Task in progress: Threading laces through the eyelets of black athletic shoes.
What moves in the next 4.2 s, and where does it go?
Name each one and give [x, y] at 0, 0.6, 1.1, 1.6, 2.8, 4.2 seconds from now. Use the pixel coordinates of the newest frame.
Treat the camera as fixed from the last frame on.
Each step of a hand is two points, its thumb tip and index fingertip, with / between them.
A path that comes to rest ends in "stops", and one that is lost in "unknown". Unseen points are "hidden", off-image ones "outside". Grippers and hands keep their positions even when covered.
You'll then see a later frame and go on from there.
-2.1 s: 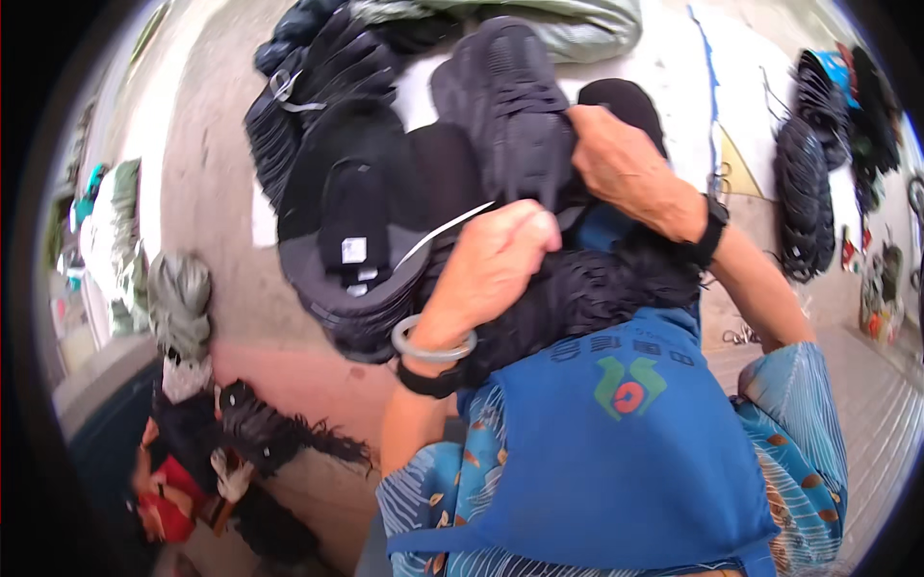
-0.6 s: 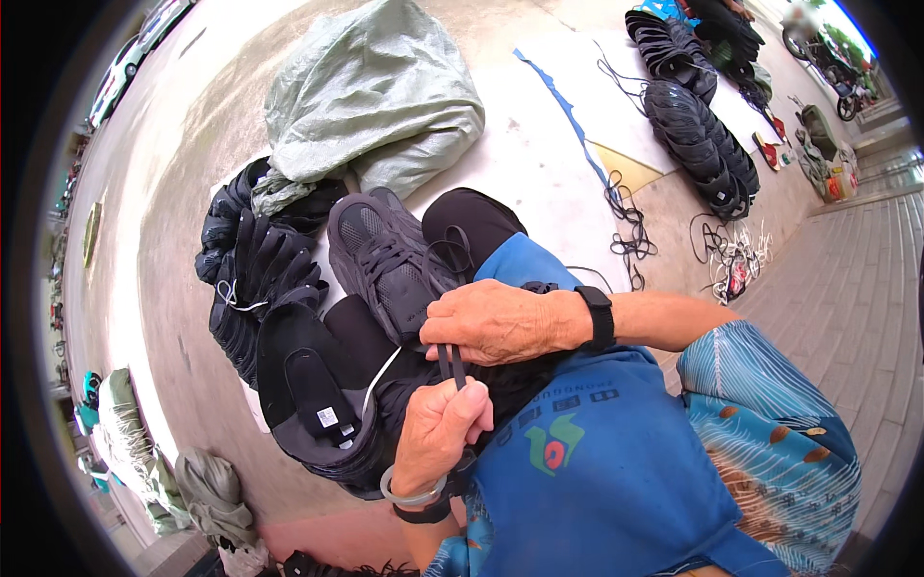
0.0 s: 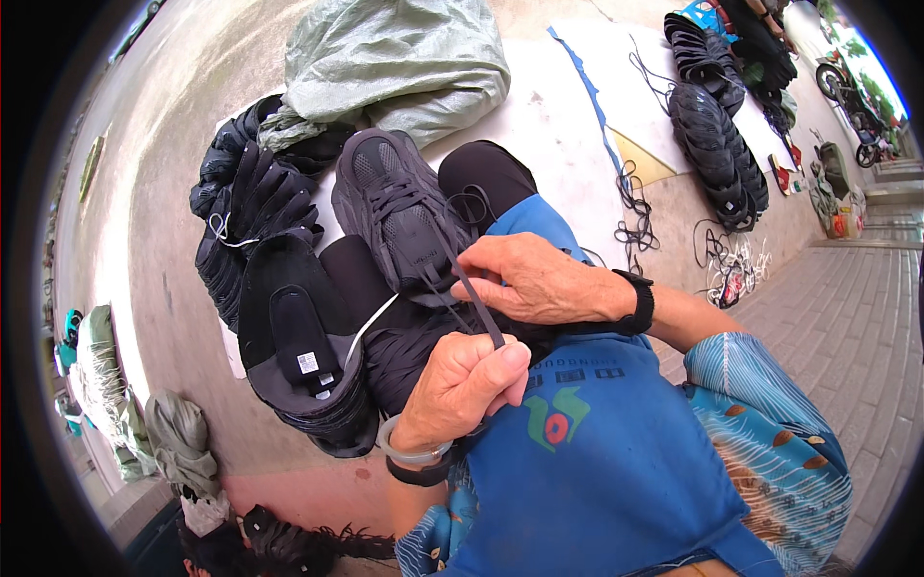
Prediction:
flat dark gray shoelace: [440, 242] [410, 221] [412, 217] [414, 212] [407, 221] [402, 222]
left hand: [521, 340]/[510, 398] [231, 371]/[259, 393] [163, 494]/[165, 488] [290, 306]/[293, 284] [356, 281]/[358, 272] [352, 241]/[356, 248]
right hand: [462, 282]/[466, 257] [487, 211]/[458, 217] [555, 153]/[551, 160] [459, 230]/[454, 200] [500, 287]/[502, 269] [499, 247]/[498, 239]

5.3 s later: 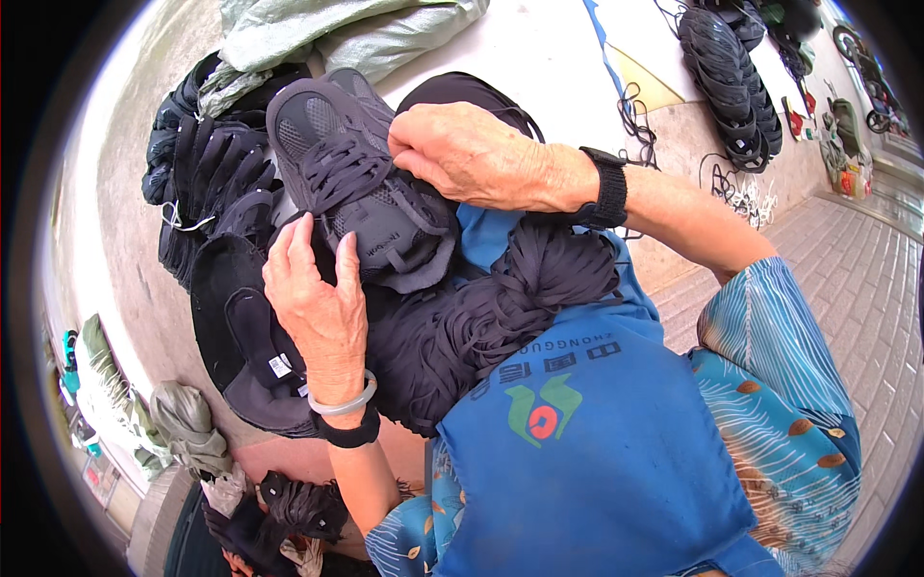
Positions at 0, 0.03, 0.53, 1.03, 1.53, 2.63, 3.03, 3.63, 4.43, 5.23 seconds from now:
flat dark gray shoelace: [351, 179] [351, 179] [344, 178] [345, 174] [343, 177] [329, 176] [334, 170] [356, 174] [340, 176] [347, 170]
left hand: [337, 235]/[306, 214] [340, 236]/[308, 215] [323, 230]/[323, 209] [354, 230]/[353, 222] [382, 259]/[386, 245] [345, 237]/[339, 227] [356, 232]/[349, 228] [339, 225]/[337, 220] [329, 243]/[322, 239] [328, 229]/[319, 223]
right hand: [403, 165]/[405, 150] [403, 166]/[405, 151] [384, 159]/[397, 148] [389, 174]/[397, 145] [412, 205]/[409, 184] [384, 183]/[389, 172] [394, 178]/[395, 165] [488, 389]/[485, 374] [423, 176]/[412, 187] [425, 168]/[418, 178]

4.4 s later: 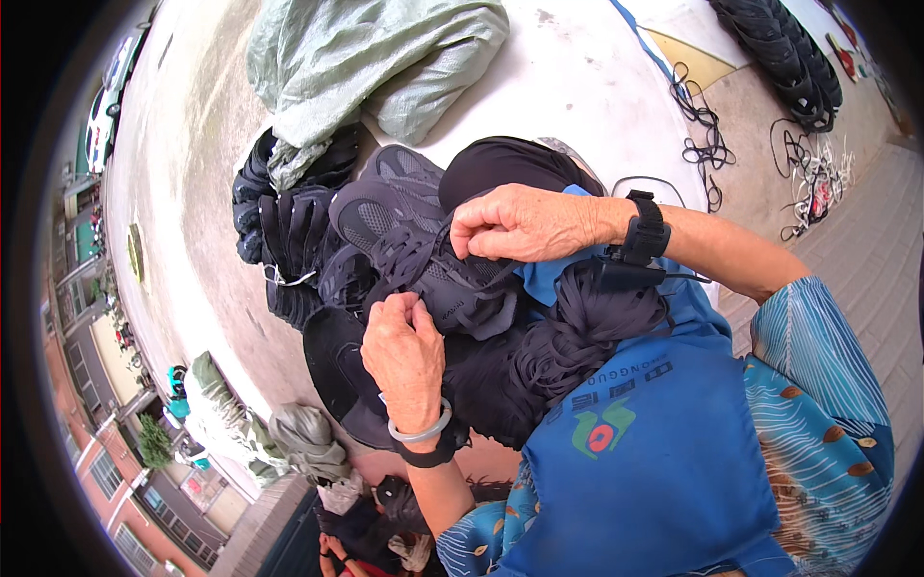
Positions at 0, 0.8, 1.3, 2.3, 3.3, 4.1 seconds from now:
dark gray athletic shoe upper: [419, 260] [426, 249] [425, 249] [409, 254] [401, 266] [399, 260]
left hand: [415, 306]/[409, 303] [413, 293]/[404, 288] [416, 299]/[408, 296] [423, 284]/[413, 291] [471, 298]/[459, 277] [427, 310]/[410, 284]
right hand: [476, 250]/[471, 257] [477, 241]/[475, 248] [482, 241]/[475, 248] [455, 282]/[452, 271] [515, 304]/[515, 297] [463, 275]/[451, 267]

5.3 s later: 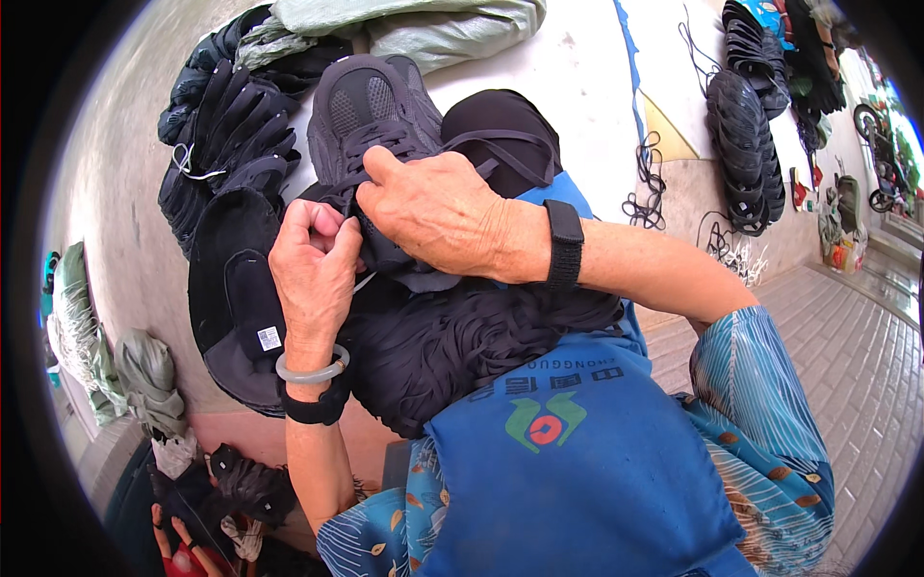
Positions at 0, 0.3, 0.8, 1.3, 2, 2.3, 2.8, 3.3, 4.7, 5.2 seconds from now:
dark gray athletic shoe upper: [372, 151] [367, 152] [374, 170] [378, 165] [382, 168] [382, 168] [379, 167] [391, 171] [398, 168] [383, 171]
flat dark gray shoelace: [367, 150] [363, 151] [372, 162] [381, 170] [377, 166] [389, 166] [378, 160] [403, 163] [395, 159] [382, 162]
left hand: [353, 219]/[330, 231] [354, 220]/[334, 231] [365, 217]/[365, 195] [371, 225]/[367, 211] [378, 231]/[389, 234] [357, 229]/[366, 233] [360, 226]/[365, 227] [379, 199]/[373, 191] [362, 210]/[362, 187] [368, 204]/[365, 192]
right hand: [388, 221]/[392, 208] [379, 218]/[391, 208] [420, 231]/[415, 210] [421, 200]/[418, 181] [415, 219]/[414, 201] [456, 220]/[457, 189] [433, 205]/[436, 189] [551, 237]/[546, 218] [474, 203]/[461, 187] [431, 206]/[431, 190]

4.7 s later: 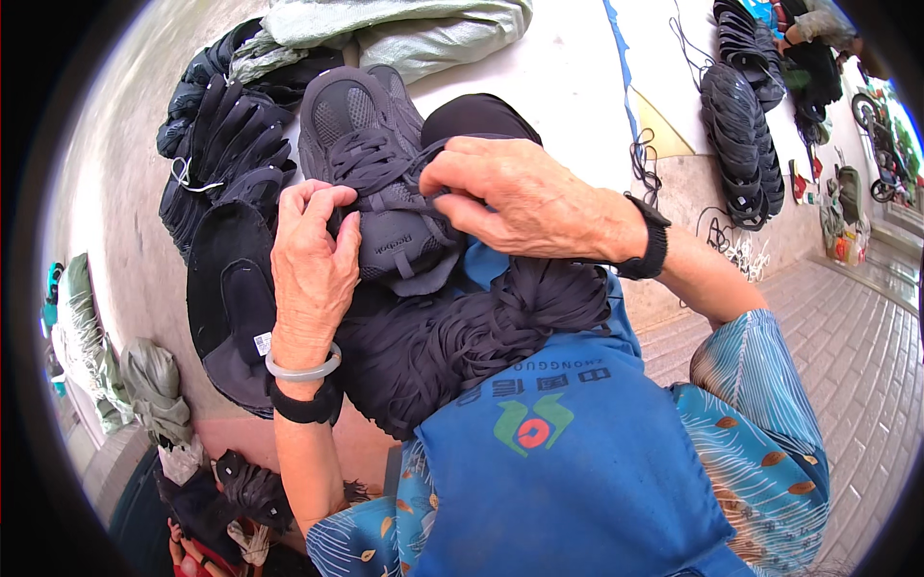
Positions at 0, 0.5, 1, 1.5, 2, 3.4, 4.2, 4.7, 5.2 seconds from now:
dark gray athletic shoe upper: [375, 176] [362, 180] [370, 180] [365, 178] [369, 184] [367, 183] [365, 178] [360, 175] [356, 172]
flat dark gray shoelace: [375, 167] [364, 170] [372, 177] [364, 176] [374, 183] [369, 180] [364, 173] [358, 167] [354, 163]
left hand: [348, 217]/[347, 195] [353, 212]/[349, 200] [356, 258]/[376, 215] [353, 269]/[374, 214] [353, 252]/[358, 217] [359, 219]/[360, 215] [363, 212]/[355, 212] [363, 215]/[356, 205] [358, 211]/[354, 200]
right hand: [451, 207]/[439, 192] [413, 211]/[411, 196] [451, 224]/[457, 207] [413, 210]/[412, 189] [459, 237]/[457, 208] [410, 174]/[410, 180] [406, 196]/[408, 184] [404, 210]/[402, 194] [394, 214]/[386, 194]

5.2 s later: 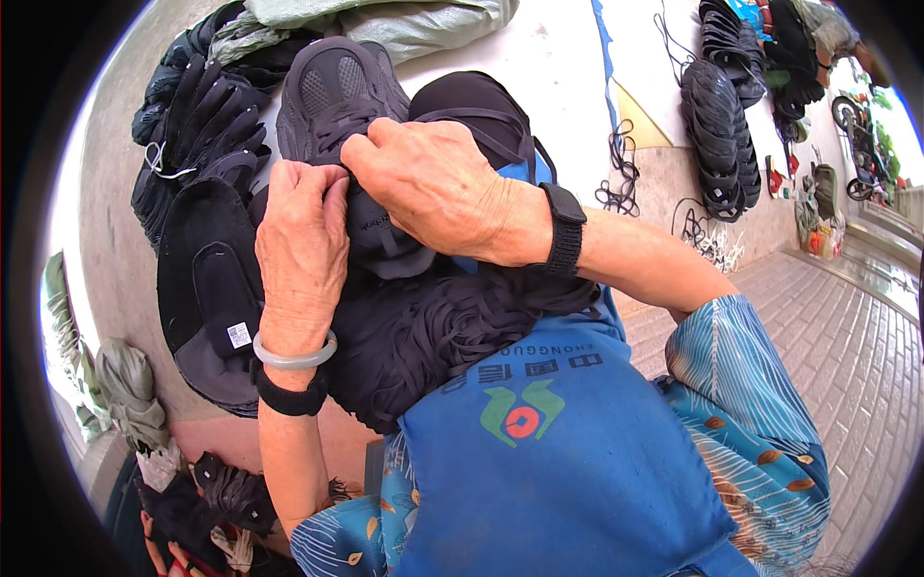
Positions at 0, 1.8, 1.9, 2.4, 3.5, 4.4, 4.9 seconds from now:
dark gray athletic shoe upper: [344, 141] [373, 148] [373, 148] [373, 148] [358, 142] stops
flat dark gray shoelace: [339, 136] [361, 163] [363, 165] [366, 163] [355, 145] stops
left hand: [342, 187]/[337, 175] [75, 400]/[78, 401] unknown
right hand: [380, 190]/[372, 168] [424, 185]/[424, 213] [457, 162]/[455, 194] [527, 95]/[525, 106] [396, 173]/[397, 150] [399, 163]/[403, 146] [410, 170]/[412, 152]

